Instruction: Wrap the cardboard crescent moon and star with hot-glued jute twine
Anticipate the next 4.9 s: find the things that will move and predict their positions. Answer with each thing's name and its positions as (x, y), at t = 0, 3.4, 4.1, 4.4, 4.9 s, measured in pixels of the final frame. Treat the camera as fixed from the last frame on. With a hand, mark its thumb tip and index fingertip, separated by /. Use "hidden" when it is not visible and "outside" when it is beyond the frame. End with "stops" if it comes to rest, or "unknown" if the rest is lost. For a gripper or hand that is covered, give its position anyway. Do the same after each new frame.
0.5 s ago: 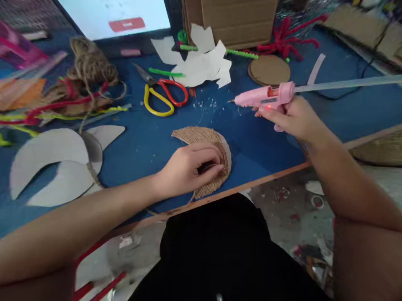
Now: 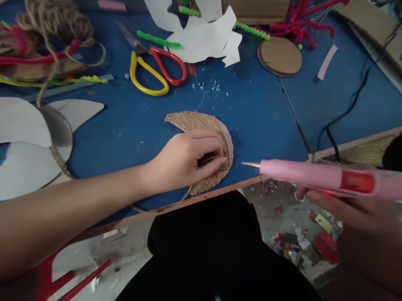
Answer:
pink hot glue gun: (336, 181) (285, 106) stops
jute twine strand: (148, 210) (156, 212) stops
left hand: (226, 158)/(222, 162) (226, 182)/(228, 181) (224, 182)/(225, 179) stops
right hand: (305, 190)/(304, 187) (274, 127)/(278, 124) (245, 179)/(235, 167) (243, 178)/(234, 170) (243, 177)/(232, 169)

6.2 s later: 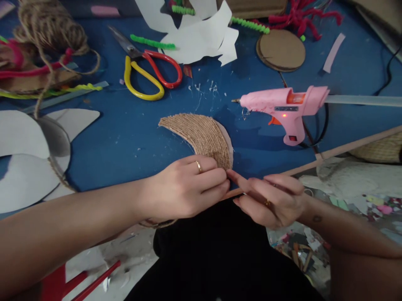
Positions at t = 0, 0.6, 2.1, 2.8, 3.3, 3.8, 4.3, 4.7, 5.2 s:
twine-covered cardboard crescent moon: (211, 144) (210, 145) (63, 102) (21, 130) outside outside outside hidden hidden
scissors with red and yellow handles: (144, 64) (144, 64) (144, 64) (144, 64) (138, 78) (127, 7) (147, 174) (161, 191) (136, 184)
jute twine strand: (152, 225) (137, 235) (157, 180) (137, 181) (77, 186) (73, 189) (58, 182) (30, 180) (8, 180)
left hand: (228, 191)/(224, 189) (226, 208)/(226, 194) unknown
right hand: (236, 186)/(238, 197) (242, 177)/(231, 169) unknown

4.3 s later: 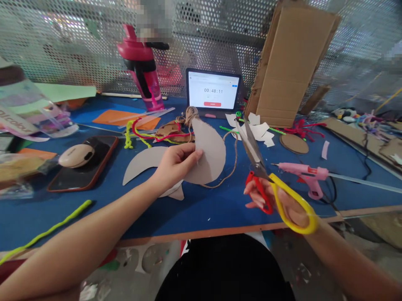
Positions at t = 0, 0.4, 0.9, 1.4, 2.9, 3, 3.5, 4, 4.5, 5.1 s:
twine-covered cardboard crescent moon: (210, 154) (213, 155) (214, 157) (215, 159) (215, 180) (229, 202) (258, 204) (243, 192) stops
scissors with red and yellow handles: (267, 181) (262, 193) (254, 187) (251, 187) (281, 185) (291, 188) (282, 172) (209, 140) (203, 139) (203, 139)
jute twine strand: (225, 179) (230, 174) (232, 172) (233, 172) (245, 165) (245, 165) (245, 165) (245, 165) (245, 165) (233, 174)
left hand: (203, 151)/(203, 159) (204, 154)/(203, 164) (205, 155)/(201, 167) (207, 157)/(203, 170) (221, 180)/(222, 177) (230, 195)/(235, 193) (249, 200)/(257, 197) (236, 190)/(240, 187) (235, 185)/(237, 184) (228, 160)/(228, 154)
right hand: (275, 191)/(246, 192) (262, 209)/(252, 205) (252, 197)/(243, 197) (256, 196)/(245, 204) (285, 186)/(274, 201) (296, 189)/(285, 204) (283, 182)/(289, 186) (218, 143)/(220, 136) (221, 138)/(219, 140) (281, 203)/(278, 205)

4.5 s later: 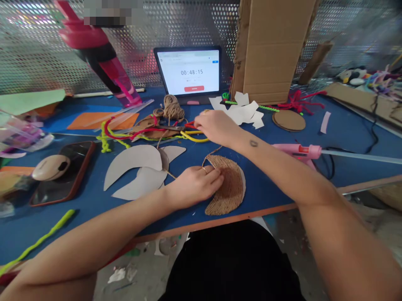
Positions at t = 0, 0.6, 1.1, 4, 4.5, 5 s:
jute twine strand: (205, 161) (201, 171) (202, 167) hidden hidden (137, 210)
left hand: (216, 179)/(221, 177) (211, 151)/(211, 144) (216, 147)/(214, 148) unknown
right hand: (199, 128)/(200, 131) (267, 191)/(264, 194) (277, 191)/(291, 204) (290, 193)/(298, 201) unknown

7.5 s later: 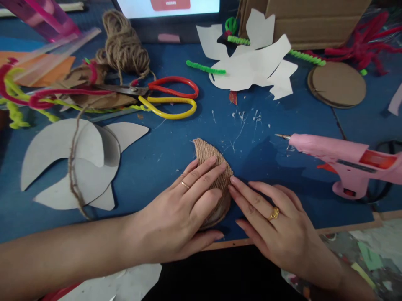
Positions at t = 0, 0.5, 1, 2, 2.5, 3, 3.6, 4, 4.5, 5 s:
jute twine strand: (73, 184) (74, 188) (74, 187) (72, 188) (72, 188) (68, 195) (68, 195) (66, 198) stops
left hand: (223, 232)/(220, 198) (217, 235)/(219, 208) (224, 241)/(234, 195) (223, 238)/(233, 196) (219, 237)/(230, 209) (211, 225)/(228, 215) (217, 225)/(227, 216) (212, 224)/(223, 224) (214, 222)/(217, 225) (214, 217)/(216, 225)
right hand: (240, 217)/(231, 190) (242, 219)/(232, 195) (254, 220)/(253, 209) (253, 217)/(249, 212) (252, 214)/(249, 213) (250, 214)/(241, 201) stops

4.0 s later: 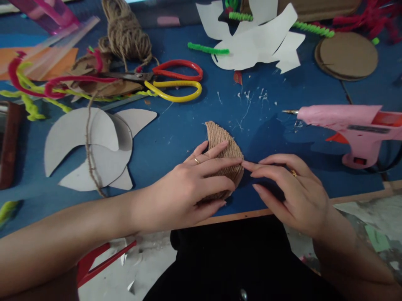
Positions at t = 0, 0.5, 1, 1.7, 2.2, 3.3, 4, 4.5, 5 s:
pink hot glue gun: (359, 125) (359, 125) (359, 125) (359, 125) (359, 125) (359, 125) (359, 125) (359, 125) (386, 135)
left hand: (223, 195)/(234, 195) (225, 193)/(228, 197) (225, 189)/(227, 197) (212, 200)/(228, 197) (209, 219)/(228, 196) (221, 201)/(233, 192) stops
right hand: (257, 185)/(250, 174) (257, 185)/(250, 174) (257, 184)/(251, 174) (257, 184)/(251, 172) (257, 185)/(251, 173) (264, 183)/(255, 173) (265, 186)/(255, 175) (358, 163)/outside (339, 148)/(332, 147)

